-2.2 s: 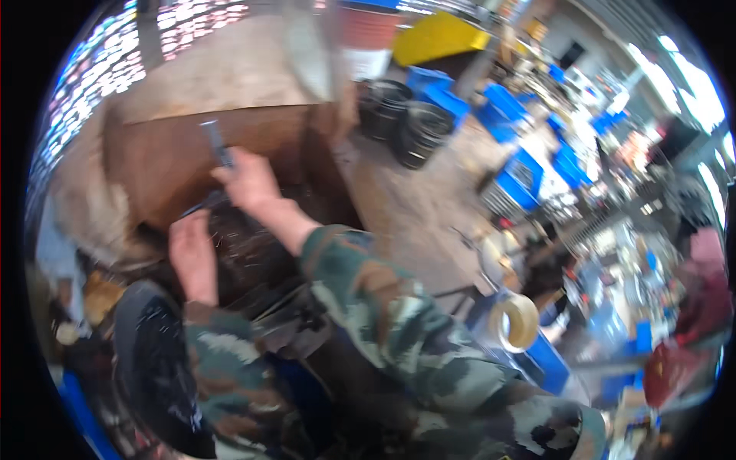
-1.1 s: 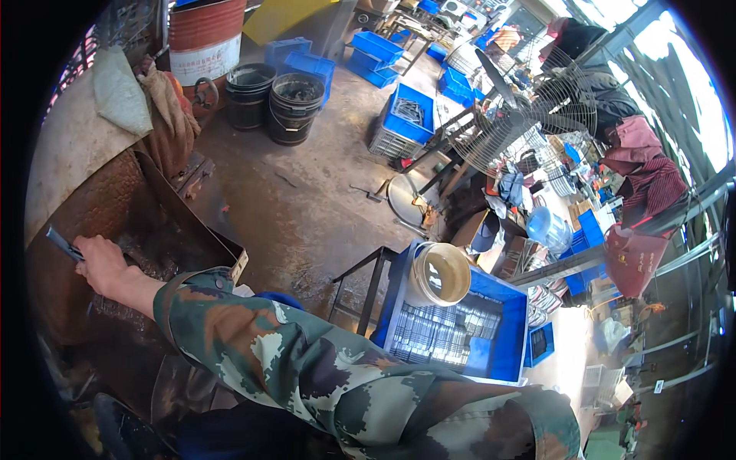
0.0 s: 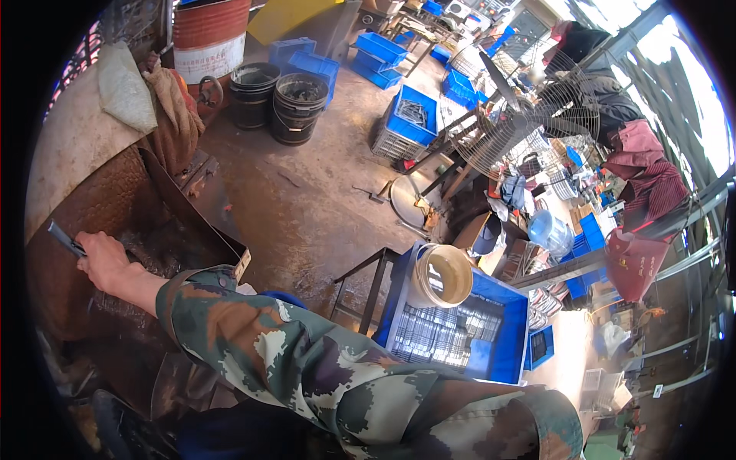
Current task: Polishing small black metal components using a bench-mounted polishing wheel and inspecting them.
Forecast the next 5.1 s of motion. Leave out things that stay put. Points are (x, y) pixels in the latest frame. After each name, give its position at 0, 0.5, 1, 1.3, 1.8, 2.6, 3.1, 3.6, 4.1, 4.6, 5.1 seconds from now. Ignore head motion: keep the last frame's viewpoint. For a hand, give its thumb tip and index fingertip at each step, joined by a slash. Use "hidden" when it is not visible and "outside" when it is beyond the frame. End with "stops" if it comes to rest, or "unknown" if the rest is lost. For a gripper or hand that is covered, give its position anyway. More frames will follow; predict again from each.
bunch of curved black metal blanks: hidden hidden hidden hidden hidden (73, 363) (69, 275) (100, 285) (100, 286) (90, 292) (90, 291)
left hand: outside outside outside outside outside (94, 384)/(92, 378) (81, 283)/(85, 298) (106, 300)/(109, 293) (106, 296)/(106, 291) (95, 300)/(98, 295) (94, 299)/(95, 294)

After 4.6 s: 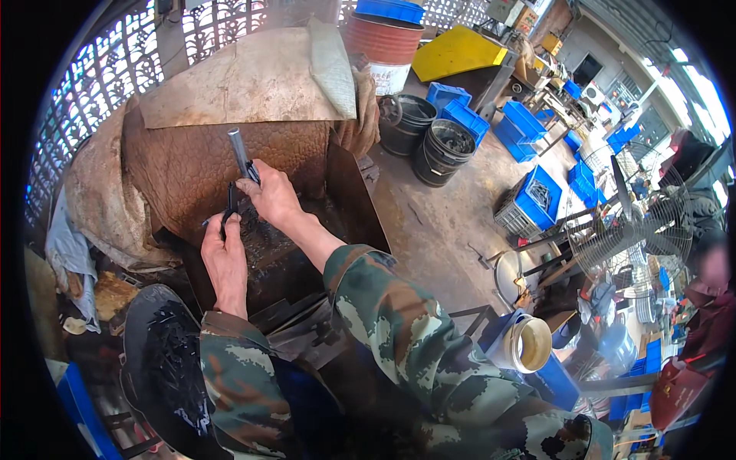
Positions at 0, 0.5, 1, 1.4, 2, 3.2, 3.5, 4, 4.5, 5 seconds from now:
steel lever handle with clamp fixture: (241, 159) (241, 158) (242, 159) (251, 212) (330, 334) (322, 327) stops
bunch of curved black metal blanks: (229, 209) (232, 209) (221, 219) (197, 220) (244, 239) (244, 226) (236, 226) (258, 248) stops
bunch of polished dark metal parts: (253, 172) (251, 172) (253, 170) (266, 209) (307, 307) (288, 217) (299, 214) (318, 212) (323, 230) (313, 245)
curved metal plier half: hidden hidden hidden hidden (271, 246) (263, 229) (276, 241) (290, 248) (308, 232) hidden
left hand: (231, 219)/(234, 217) (234, 217)/(234, 214) (229, 226)/(229, 221) (206, 229)/(212, 229) (244, 242)/(237, 240) (259, 235)/(262, 247) (234, 245)/(242, 248) (247, 263)/(254, 260) stops
right hand: (244, 181)/(252, 179) (242, 185)/(249, 175) (240, 179)/(250, 174) (249, 233)/(252, 225) (324, 312)/(306, 309) (273, 225)/(273, 226) (278, 217)/(275, 221) (301, 211)/(295, 217) (307, 208)/(304, 218) (297, 250)/(304, 257)

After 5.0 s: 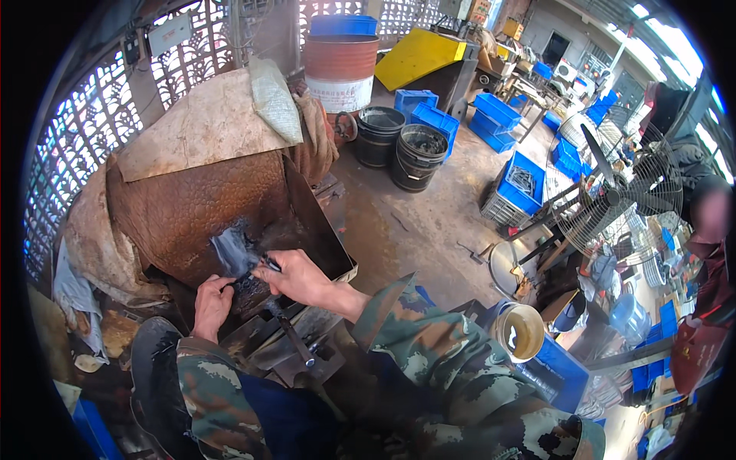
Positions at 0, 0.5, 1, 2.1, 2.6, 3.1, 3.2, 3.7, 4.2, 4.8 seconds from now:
steel lever handle with clamp fixture: (292, 337) (292, 341) (275, 321) (201, 199) (200, 198) (194, 205) (195, 197) (216, 215) (216, 206) (212, 197)
bunch of curved black metal blanks: (236, 279) (216, 284) (197, 264) (190, 252) (188, 255) (179, 264) (167, 258) (137, 372) (190, 381) (166, 372)
bunch of polished dark metal parts: (271, 264) hidden hidden (212, 207) (211, 207) (204, 215) (207, 211) (220, 195) stops
left hand: (228, 291)/(232, 282) (207, 290)/(209, 291) (194, 275)/(198, 275) (193, 265)/(201, 262) (191, 267)/(199, 264) (186, 275)/(193, 271) (174, 266)/(181, 262) (145, 379)/(150, 382) (197, 385)/(187, 381) (168, 387)/(171, 385)
right hand: (257, 271)/(266, 277) (305, 336)/(283, 334) (280, 317)/(264, 304) (205, 219)/(212, 204) (203, 217)/(212, 202) (199, 228)/(206, 215) (199, 219)/(207, 208) (207, 209)/(214, 196) stops

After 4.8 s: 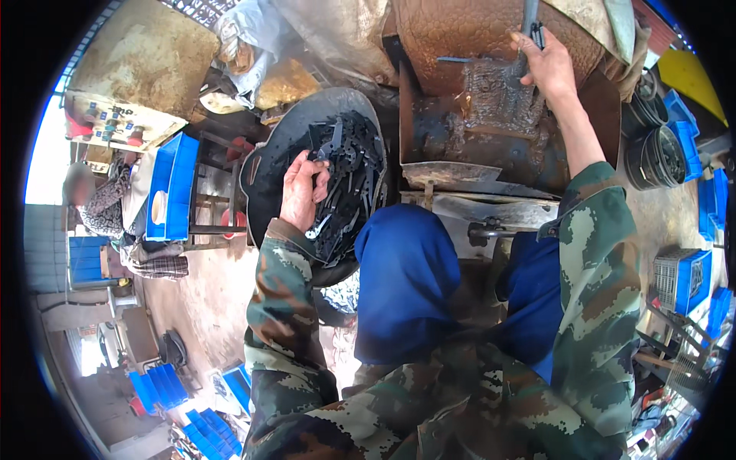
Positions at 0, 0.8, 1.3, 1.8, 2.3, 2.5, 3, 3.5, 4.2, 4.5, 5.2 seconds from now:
bunch of curved black metal blanks: (329, 147) (497, 28) (481, 59) (478, 50) (459, 41) (457, 38) (456, 37) (456, 37) (453, 35) stops
bunch of polished dark metal parts: (538, 37) (527, 40) (527, 41) (521, 39) (533, 38) (530, 37) (533, 36) (532, 36) (530, 36) stops
left hand: (319, 162)/(324, 162) (499, 50)/(502, 54) (483, 77)/(488, 83) (483, 70)/(486, 78) (467, 58)/(476, 64) (467, 56)/(475, 62) (466, 53)/(474, 59) (465, 51)/(472, 58) (467, 53)/(469, 58) (466, 51)/(471, 56) (469, 45)/(473, 47)

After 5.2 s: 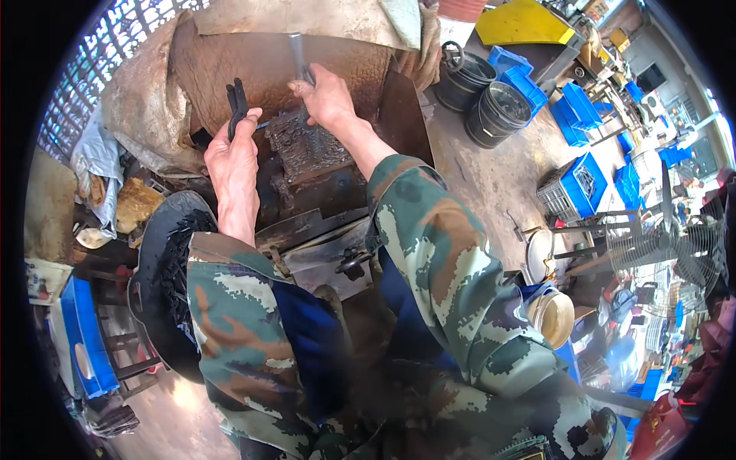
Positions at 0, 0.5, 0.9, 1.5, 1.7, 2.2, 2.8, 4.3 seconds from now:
steel lever handle with clamp fixture: (300, 64) (344, 188) (357, 247) stops
bunch of curved black metal blanks: (237, 107) (265, 119) (299, 157) (291, 128) (296, 126) (289, 139) (300, 165) (252, 147)
bunch of polished dark metal parts: (309, 76) (339, 175) (356, 216) (366, 136) (352, 138) (365, 138) (378, 148) hidden
curved metal plier half: hidden hidden (316, 166) (314, 130) (317, 134) (333, 142) (348, 144) hidden
left hand: (252, 115)/(258, 114) (273, 132)/(277, 137) (293, 169)/(289, 171) (299, 143)/(306, 148) (308, 136)/(318, 143) (283, 154)/(294, 155) (291, 173)/(298, 169) (251, 156)/(252, 160)
right hand: (290, 85)/(301, 79) (335, 198)/(327, 180) (363, 225)/(339, 216) (340, 123)/(337, 124) (325, 125)/(323, 123) (338, 124)/(340, 127) (370, 110)/(363, 122) (352, 244)/(333, 226)

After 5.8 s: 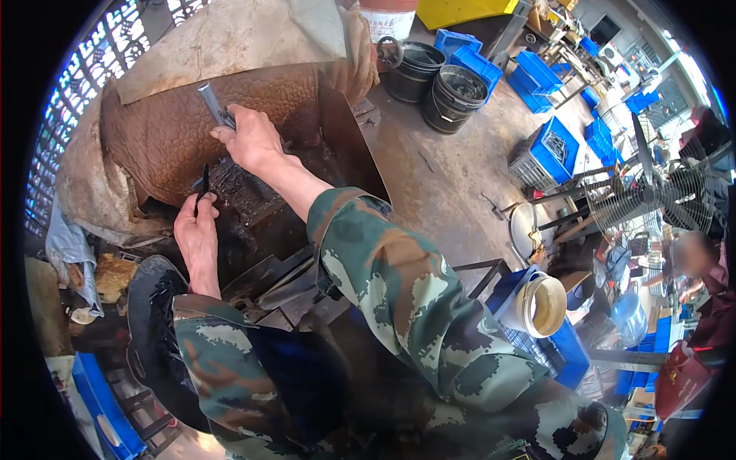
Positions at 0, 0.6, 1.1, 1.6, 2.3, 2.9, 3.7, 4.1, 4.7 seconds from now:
steel lever handle with clamp fixture: (215, 110) (216, 108) (231, 105) (228, 112) stops
bunch of polished dark metal parts: (229, 120) (230, 119) (236, 114) (242, 109) stops
left hand: (208, 196)/(213, 198) (206, 197)/(214, 198) (215, 191)/(219, 192) (207, 191)/(213, 193) (206, 189)/(209, 188) (201, 188)/(208, 189) (201, 187)/(210, 189) (202, 188)/(210, 190) (204, 188)/(203, 184)

